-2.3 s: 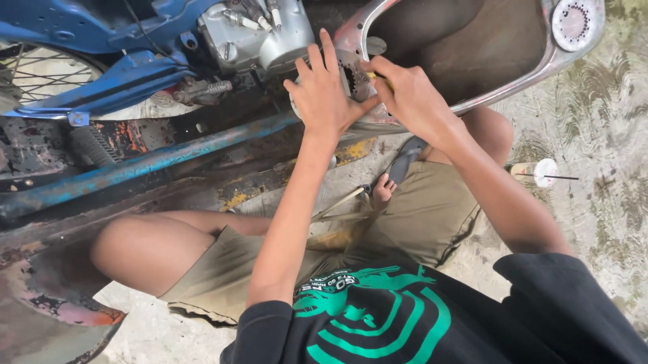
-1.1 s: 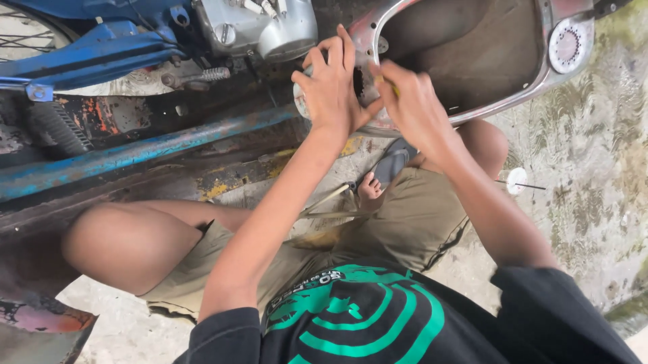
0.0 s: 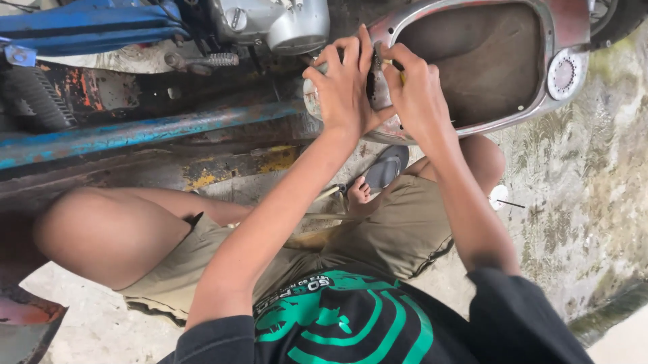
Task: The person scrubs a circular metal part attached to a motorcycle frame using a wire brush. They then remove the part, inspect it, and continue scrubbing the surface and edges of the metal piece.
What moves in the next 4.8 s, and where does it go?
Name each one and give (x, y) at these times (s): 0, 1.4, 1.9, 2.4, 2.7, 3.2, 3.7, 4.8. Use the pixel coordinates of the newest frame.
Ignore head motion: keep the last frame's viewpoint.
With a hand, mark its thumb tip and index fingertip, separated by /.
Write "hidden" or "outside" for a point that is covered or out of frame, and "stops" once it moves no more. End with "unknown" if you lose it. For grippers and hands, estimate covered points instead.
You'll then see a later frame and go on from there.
yellow-handled wire brush: (397, 69) hidden (461, 130) (424, 113) (394, 84) (389, 96) (383, 84) (385, 110)
rusty perforated metal disc: (344, 89) (360, 92) (356, 86) (358, 85) (354, 86) (349, 90) (341, 89) (338, 91)
left hand: (394, 99)/(358, 26) (396, 110)/(373, 29) (393, 105)/(352, 40) (392, 119)/(362, 32) (392, 113)/(353, 34) (388, 111)/(349, 37) (381, 106)/(345, 36) (374, 104)/(336, 49)

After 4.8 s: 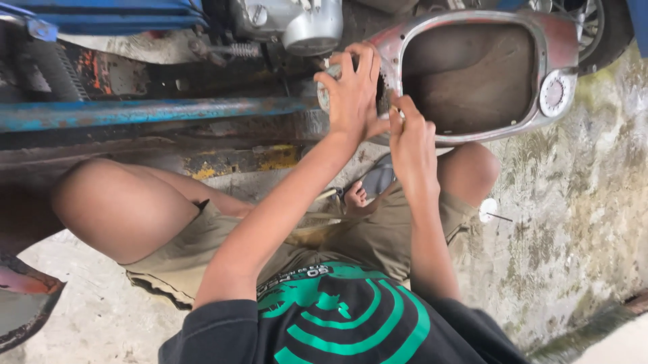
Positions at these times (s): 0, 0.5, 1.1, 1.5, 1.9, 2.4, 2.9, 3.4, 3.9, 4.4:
yellow-handled wire brush: (399, 111) (402, 74) (400, 82) (424, 83) (448, 84) (436, 120) (423, 104) (404, 102) (388, 114) hidden
rusty perforated metal disc: (354, 91) (357, 92) (357, 92) (355, 91) (356, 91) (370, 92) (374, 91) (369, 91) stops
left hand: (387, 107)/(358, 51) (394, 111)/(359, 56) (384, 103)/(360, 52) (382, 107)/(360, 52) (403, 123)/(365, 55) (387, 126)/(386, 45) (414, 120)/(399, 46) (398, 112)/(378, 37) (377, 103)/(365, 39) (374, 102)/(364, 38)
right hand: (399, 106)/(390, 100) (404, 86)/(393, 79) (401, 82)/(391, 74) (399, 107)/(390, 90) (444, 64)/(443, 57) (433, 118)/(430, 110) (423, 109)/(416, 104) (405, 106)/(396, 97) (394, 108)/(382, 89) (393, 89)/(381, 66)

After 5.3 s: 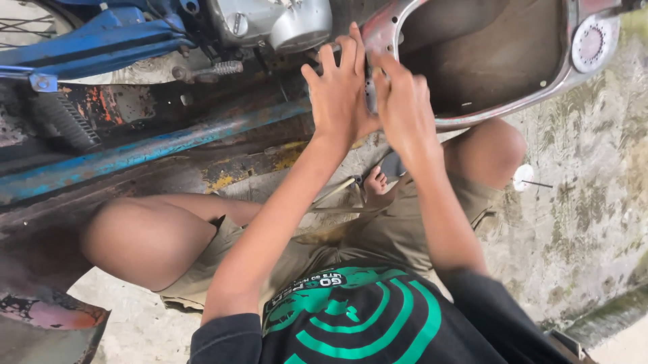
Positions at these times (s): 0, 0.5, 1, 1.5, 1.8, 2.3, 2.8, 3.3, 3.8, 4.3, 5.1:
yellow-handled wire brush: hidden hidden hidden hidden (381, 91) (382, 83) (384, 75) (470, 181) (474, 174) stops
rusty perforated metal disc: (364, 91) (371, 86) (365, 86) (367, 77) (366, 92) (364, 91) (365, 86) (357, 88) (353, 83) (359, 93) (353, 91)
left hand: (376, 93)/(350, 28) (386, 86)/(352, 21) (371, 78)/(351, 25) (374, 76)/(351, 18) (379, 80)/(355, 22) (380, 78)/(354, 25) (390, 92)/(357, 19) (386, 87)/(349, 24) (373, 112)/(338, 50) (376, 129)/(330, 45) (363, 131)/(348, 46)
right hand: (382, 83)/(372, 73) (400, 113)/(383, 83) (390, 97)/(372, 66) (387, 113)/(372, 84) (390, 94)/(373, 73) (388, 90)/(370, 76) (385, 77)/(373, 64) (471, 152)/(470, 141) (485, 161)/(486, 142) (487, 162)/(487, 141) (488, 156)/(487, 139)

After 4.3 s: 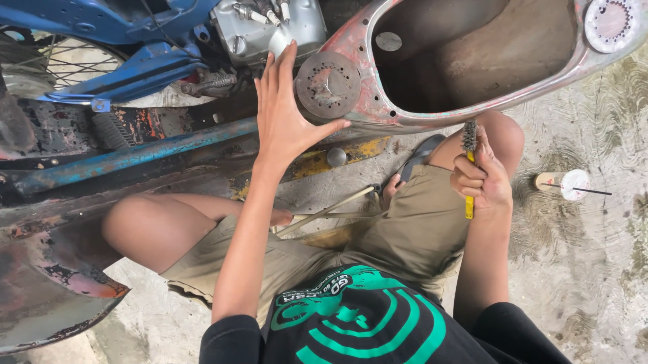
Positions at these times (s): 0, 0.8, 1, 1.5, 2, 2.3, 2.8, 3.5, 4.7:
yellow-handled wire brush: (470, 168) (468, 164) (465, 162) (399, 94) (360, 88) (354, 73) hidden hidden hidden
rusty perforated metal disc: (328, 86) (328, 86) (325, 82) (338, 83) (341, 81) (333, 83) stops
left hand: (351, 121)/(295, 45) (342, 124)/(318, 46) (349, 100)/(310, 29) (379, 96)/(320, 38) (371, 87)/(316, 31) (372, 84)/(318, 29) (365, 82)/(319, 27) (353, 76)/(321, 28) (352, 75)/(319, 28)
right hand: (482, 152)/(480, 130) (481, 145)/(477, 127) (477, 141)/(470, 122) (398, 98)/(390, 84) (365, 90)/(354, 76) (359, 76)/(348, 62) (358, 76)/(345, 62) (354, 70)/(338, 47) (359, 93)/(348, 74)

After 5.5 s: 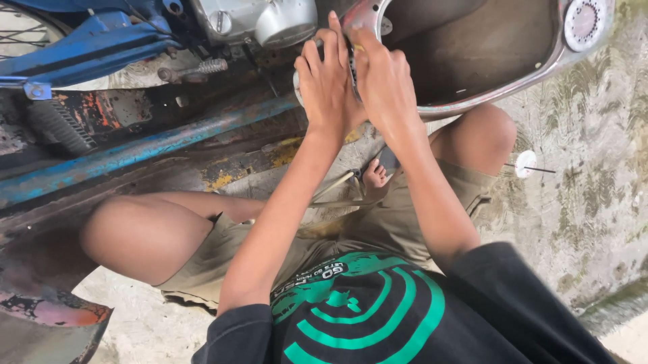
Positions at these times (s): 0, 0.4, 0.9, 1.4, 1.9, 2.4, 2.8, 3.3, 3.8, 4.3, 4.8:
yellow-handled wire brush: (358, 50) (367, 69) (377, 93) (446, 125) (426, 117) (390, 79) (361, 49) (380, 81) (371, 54) (372, 67) (375, 80)
left hand: (357, 61)/(328, 15) (366, 73)/(325, 13) (380, 88)/(326, 17) (393, 100)/(351, 24) (375, 100)/(339, 11) (376, 93)/(326, 27) (367, 87)/(335, 16) (377, 86)/(336, 12) (372, 86)/(335, 12) (365, 81)/(335, 10) (377, 113)/(330, 17)
right hand: (368, 60)/(354, 41) (376, 72)/(363, 57) (383, 96)/(373, 85) (443, 124)/(441, 107) (423, 121)/(416, 100) (383, 81)/(364, 59) (373, 68)/(356, 54) (383, 86)/(371, 73) (375, 70)/(364, 64) (371, 71)/(358, 59) (374, 86)/(361, 73)

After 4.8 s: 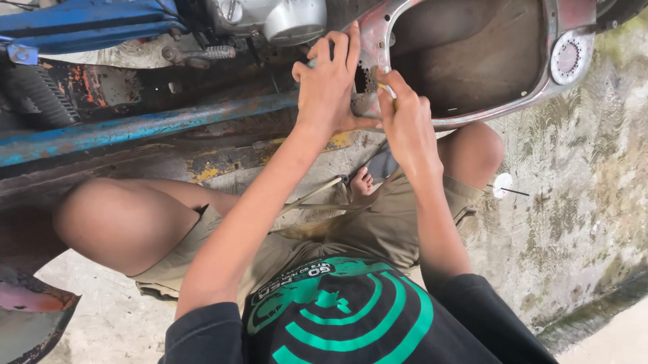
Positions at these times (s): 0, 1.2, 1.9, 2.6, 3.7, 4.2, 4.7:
yellow-handled wire brush: (387, 89) (386, 62) (481, 113) (473, 113) (470, 115) (419, 236) (435, 190)
rusty perforated metal disc: (342, 79) (343, 80) (348, 84) (406, 179) (389, 258) (375, 230) (425, 158)
left hand: (381, 122)/(350, 24) (381, 115)/(351, 26) (352, 124)/(336, 44) (434, 224)/(376, 140) (425, 305)/(347, 226) (404, 264)/(349, 222) (385, 296)/(357, 325)
right hand: (386, 95)/(374, 81) (384, 71)/(375, 62) (494, 88)/(496, 67) (483, 85)/(479, 66) (482, 87)/(477, 69) (408, 226)/(394, 221) (454, 178)/(443, 162)

